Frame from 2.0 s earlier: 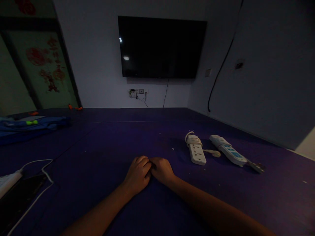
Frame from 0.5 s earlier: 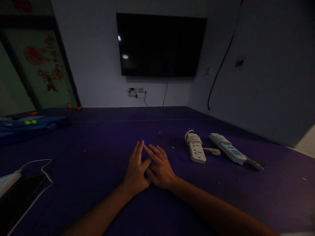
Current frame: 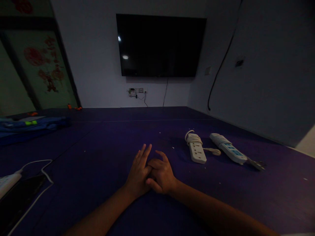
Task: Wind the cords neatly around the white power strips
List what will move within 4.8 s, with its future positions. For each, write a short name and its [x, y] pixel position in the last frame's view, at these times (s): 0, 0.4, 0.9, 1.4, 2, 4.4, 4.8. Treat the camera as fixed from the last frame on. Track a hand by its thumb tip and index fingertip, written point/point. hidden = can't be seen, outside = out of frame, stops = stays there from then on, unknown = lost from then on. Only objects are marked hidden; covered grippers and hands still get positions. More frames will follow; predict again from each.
left hand: [157, 174]/[158, 163] [156, 172]/[157, 159] [155, 170]/[149, 155] [153, 168]/[158, 158] [156, 171]/[153, 150] unknown
right hand: [148, 184]/[149, 179] [147, 178]/[145, 173] [148, 171]/[145, 158] [142, 182]/[137, 160] [143, 183]/[136, 166] [149, 185]/[140, 177] [147, 178]/[140, 169]

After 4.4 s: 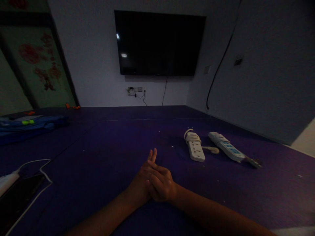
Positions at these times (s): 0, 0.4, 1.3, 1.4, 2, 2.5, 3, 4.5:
right hand: [149, 183]/[139, 175] [147, 176]/[140, 168] [146, 178]/[139, 168] [149, 171]/[141, 163] [154, 165]/[144, 163] [160, 162]/[150, 163] [159, 161]/[148, 158] [155, 161]/[146, 154]

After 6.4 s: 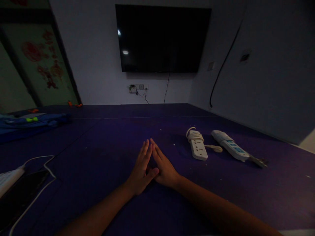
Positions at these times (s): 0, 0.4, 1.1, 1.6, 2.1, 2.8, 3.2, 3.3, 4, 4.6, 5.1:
left hand: [159, 171]/[152, 145] [160, 178]/[153, 147] [156, 168]/[149, 144] unknown
right hand: [148, 168]/[151, 146] [148, 175]/[152, 148] [147, 176]/[150, 147] [147, 176]/[150, 146] [148, 176]/[150, 146] [146, 177]/[150, 146] [148, 175]/[153, 145] [148, 175]/[152, 145] [147, 176]/[151, 146] [146, 177]/[149, 147] [147, 175]/[151, 145]

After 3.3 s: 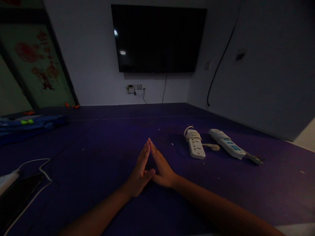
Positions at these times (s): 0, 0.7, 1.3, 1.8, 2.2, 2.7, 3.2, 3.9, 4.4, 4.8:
left hand: [154, 171]/[148, 145] [153, 169]/[147, 144] [152, 167]/[144, 143] [154, 170]/[146, 144] [155, 172]/[150, 145] [154, 169]/[146, 144] [151, 166]/[142, 143] [152, 168]/[143, 143] [151, 166]/[143, 143] [156, 174]/[150, 146]
right hand: [145, 175]/[149, 145] [144, 177]/[148, 146] [143, 178]/[146, 147] [145, 176]/[148, 146] [145, 177]/[150, 145] [144, 178]/[148, 146] [143, 181]/[145, 148] stops

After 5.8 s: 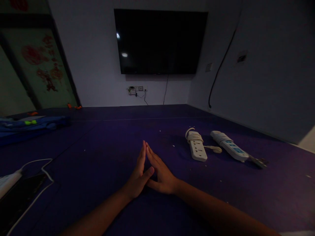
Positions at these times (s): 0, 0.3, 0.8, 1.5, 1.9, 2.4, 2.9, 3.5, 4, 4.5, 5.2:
right hand: [144, 183]/[147, 149] [147, 177]/[151, 145] [146, 177]/[151, 146] [145, 180]/[148, 149] [146, 176]/[151, 145] [145, 178]/[149, 146] [144, 181]/[148, 148] [146, 177]/[150, 146] [145, 178]/[148, 148] [145, 179]/[148, 148] [184, 132]/[184, 136]

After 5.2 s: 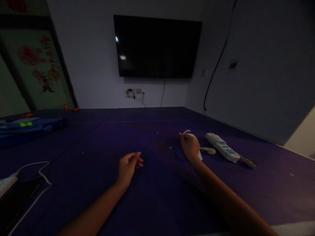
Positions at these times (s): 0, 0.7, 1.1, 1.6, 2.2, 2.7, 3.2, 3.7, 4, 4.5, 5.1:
white power strip with wrapped white cord: [195, 144] [190, 147] [191, 147] [192, 146] [194, 145] [200, 134] [181, 136] [159, 152] [155, 152] [151, 160] [147, 151]
left hand: [140, 152]/[141, 156] [142, 154]/[143, 158] [140, 152]/[142, 159] [140, 151]/[142, 158] [139, 151]/[143, 159] [139, 151]/[143, 159] [140, 152]/[140, 149] [147, 155]/[147, 156] [143, 152]/[143, 154] [129, 146]/[129, 149] [123, 146]/[123, 148]
right hand: [180, 134]/[180, 138] [183, 144]/[193, 136] [185, 144]/[192, 136] [186, 143]/[192, 136] [188, 140]/[196, 134] [196, 129]/[209, 122] [187, 126]/[176, 128] [165, 141]/[155, 144] [158, 147]/[155, 144] [152, 167]/[157, 136] [157, 160]/[151, 143]

